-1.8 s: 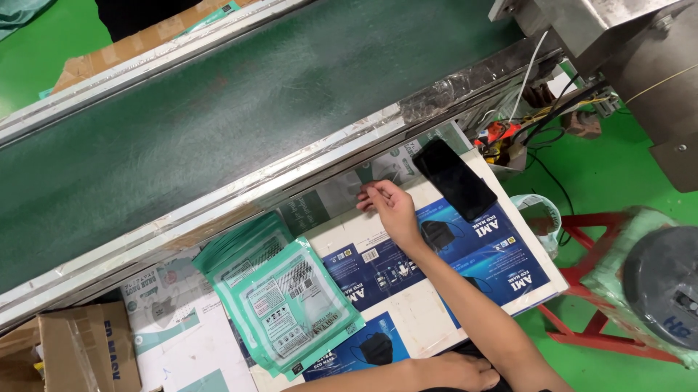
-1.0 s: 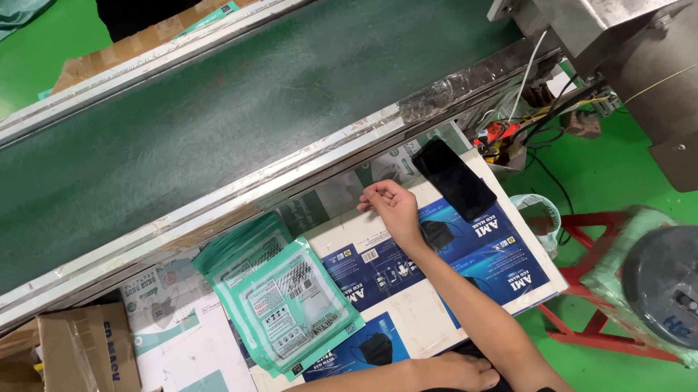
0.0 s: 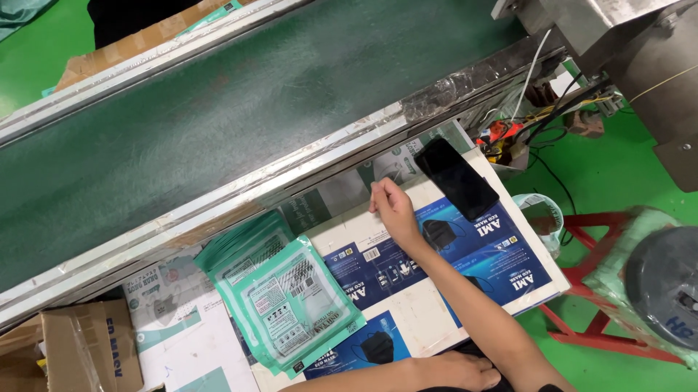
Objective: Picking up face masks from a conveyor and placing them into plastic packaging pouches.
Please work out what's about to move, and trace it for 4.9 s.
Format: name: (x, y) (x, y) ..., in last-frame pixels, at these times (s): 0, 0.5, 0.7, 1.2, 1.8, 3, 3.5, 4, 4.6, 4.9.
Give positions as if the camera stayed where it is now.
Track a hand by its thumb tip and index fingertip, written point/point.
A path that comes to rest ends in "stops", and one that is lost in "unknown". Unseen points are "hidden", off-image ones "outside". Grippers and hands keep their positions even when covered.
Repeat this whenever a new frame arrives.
left hand: (488, 383)/(494, 376) (491, 358)/(494, 348) (479, 370)/(483, 368) (476, 367)/(483, 367) (476, 369)/(479, 371) (476, 376)/(489, 374) (475, 373)/(490, 370) (483, 383)/(483, 378) (328, 371)/(320, 361) outside
right hand: (374, 187)/(375, 203) (371, 191)/(370, 183) (375, 137)/(371, 126) (362, 92)/(371, 74) (367, 107)/(379, 31) (344, 219)/(340, 210) (353, 199)/(344, 196) stops

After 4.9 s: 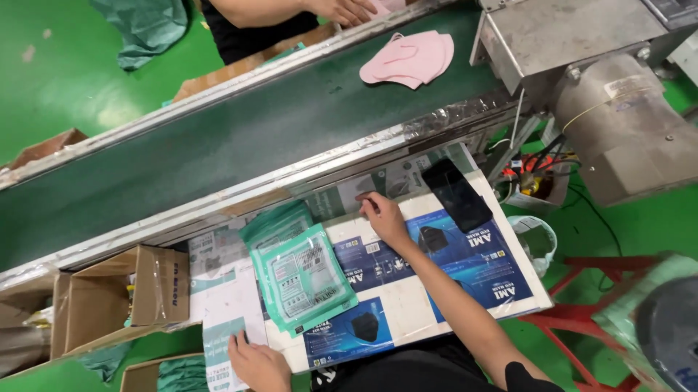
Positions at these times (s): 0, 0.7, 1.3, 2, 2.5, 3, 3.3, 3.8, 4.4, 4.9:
left hand: (254, 347)/(238, 336) (256, 347)/(242, 333) (248, 339)/(235, 328) (376, 313)/(383, 297) (437, 317)/(442, 342) (438, 316)/(443, 342) (439, 316)/(444, 341) (424, 306)/(434, 319) (387, 274)/(395, 274) (387, 275)/(396, 275)
right hand: (364, 202)/(358, 199) (367, 202)/(361, 198) (364, 202)/(358, 199) (364, 203)/(358, 198) (363, 203)/(357, 199) (363, 203)/(358, 198) (362, 205)/(357, 199) (380, 196)/(372, 192) (381, 213)/(376, 209) (420, 229)/(419, 220)

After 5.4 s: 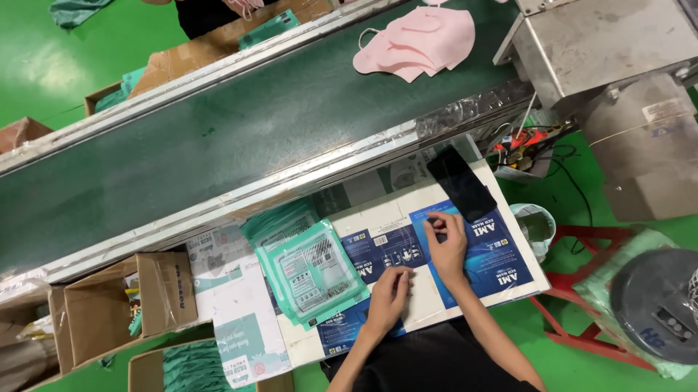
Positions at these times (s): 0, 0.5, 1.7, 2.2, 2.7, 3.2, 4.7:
stack of pink face masks: (417, 44) (417, 44) (417, 44) (417, 44) (316, 97) (270, 99) (365, 259)
left hand: (406, 276)/(409, 272) (413, 283)/(411, 276) (410, 279)/(413, 274) (405, 262)/(411, 257) (285, 132)/(260, 122) (274, 105)/(254, 92) (384, 256)/(354, 216)
right hand: (427, 222)/(429, 213) (433, 219)/(428, 210) (373, 109)/(376, 81) (369, 109)/(380, 80) (352, 123)/(364, 84) (302, 141)/(299, 111) (397, 255)/(391, 222)

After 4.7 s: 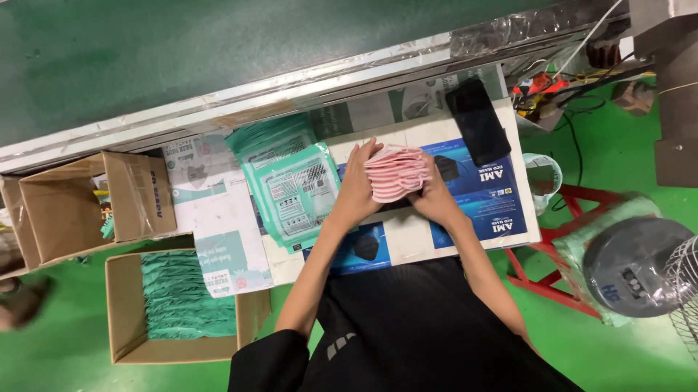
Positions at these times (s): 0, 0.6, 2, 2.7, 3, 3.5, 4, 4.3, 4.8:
stack of pink face masks: (396, 174) (417, 158) (379, 239) (399, 184) (379, 193) (363, 178) (369, 187) (409, 220) (403, 225)
green and clear plastic pouch: (298, 196) (298, 196) (340, 183) (329, 169) (333, 171) (365, 162) (373, 193) (406, 215) (409, 225)
left hand: (392, 189)/(369, 139) (323, 218)/(319, 201) (320, 197)/(328, 173) (368, 195)/(365, 172) (381, 202)/(381, 186) (400, 213)/(406, 197) (398, 210)/(397, 198) (387, 216)/(386, 199) (394, 223)/(401, 214)
right hand: (403, 192)/(406, 155) (416, 174)/(427, 153) (398, 252)/(382, 226) (405, 192)/(409, 171) (399, 192)/(395, 176) (395, 194)/(393, 177) (394, 198)/(399, 181) (418, 221)/(412, 203) (427, 219)/(424, 208)

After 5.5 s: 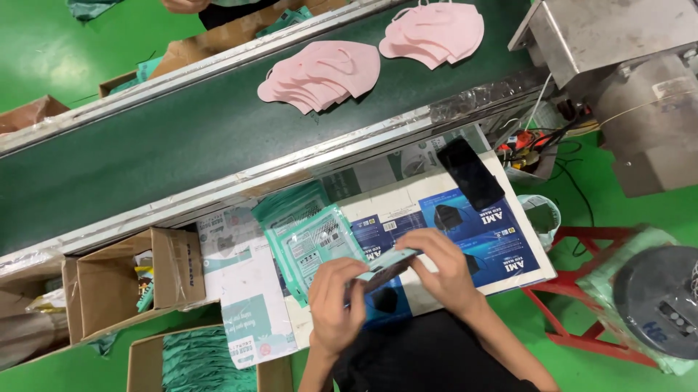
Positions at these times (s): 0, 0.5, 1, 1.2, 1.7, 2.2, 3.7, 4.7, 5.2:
stack of pink face masks: (384, 273) (372, 280) (393, 243) (394, 232) (138, 166) stops
green and clear plastic pouch: (385, 269) (376, 275) (395, 240) (394, 229) (134, 166) stops
stack of pink face masks: (434, 35) (434, 35) (434, 35) (434, 35) (434, 35) (434, 35) (290, 50) (405, 239) (417, 240)
left hand: (361, 277)/(361, 267) (338, 265)/(338, 258) (367, 241)/(365, 233) (362, 229)/(357, 219) (277, 173)/(233, 166) (339, 87)/(322, 69) (298, 65)/(255, 51) (413, 262)/(391, 226) (413, 274)/(409, 258)
right hand: (409, 260)/(402, 248) (409, 259)/(404, 239) (438, 220)/(444, 200) (445, 200)/(453, 182) (426, 214)/(427, 200) (423, 204)/(421, 199) (324, 82)/(317, 69) (415, 267)/(416, 220) (423, 260)/(425, 236)

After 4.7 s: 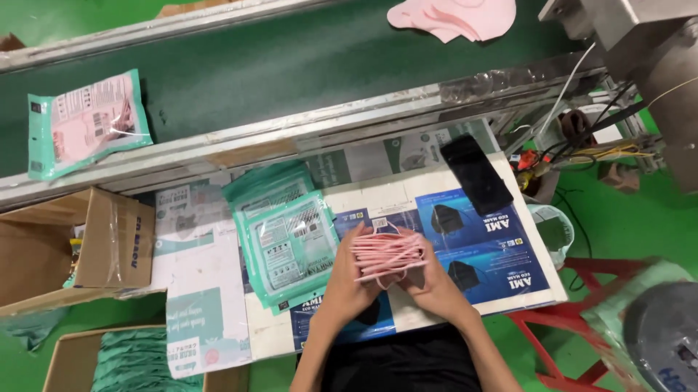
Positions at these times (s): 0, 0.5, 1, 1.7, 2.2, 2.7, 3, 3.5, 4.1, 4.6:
stack of pink face masks: (387, 256) (396, 258) (402, 257) (355, 314) (425, 256) (388, 282) (389, 288) (373, 285) (391, 265) hidden
green and clear plastic pouch: (293, 246) (293, 246) (293, 246) (345, 241) (342, 219) (323, 251) (325, 264) (366, 271) (389, 266) (409, 321)
left hand: (391, 279)/(371, 233) (391, 294)/(388, 276) (300, 305)/(308, 274) (315, 272)/(323, 250) (353, 267)/(352, 239) (373, 275)/(371, 251) (381, 285)/(378, 268) (400, 314)/(405, 285) (409, 312)/(412, 294) (394, 327)/(398, 313)
right hand: (394, 286)/(401, 232) (404, 281)/(410, 255) (412, 279)/(416, 258) (387, 311)/(361, 288) (422, 278)/(431, 261) (405, 283)/(398, 272) (405, 279)/(401, 266) (403, 298)/(402, 275) (406, 296)/(410, 285) (426, 330)/(421, 309)

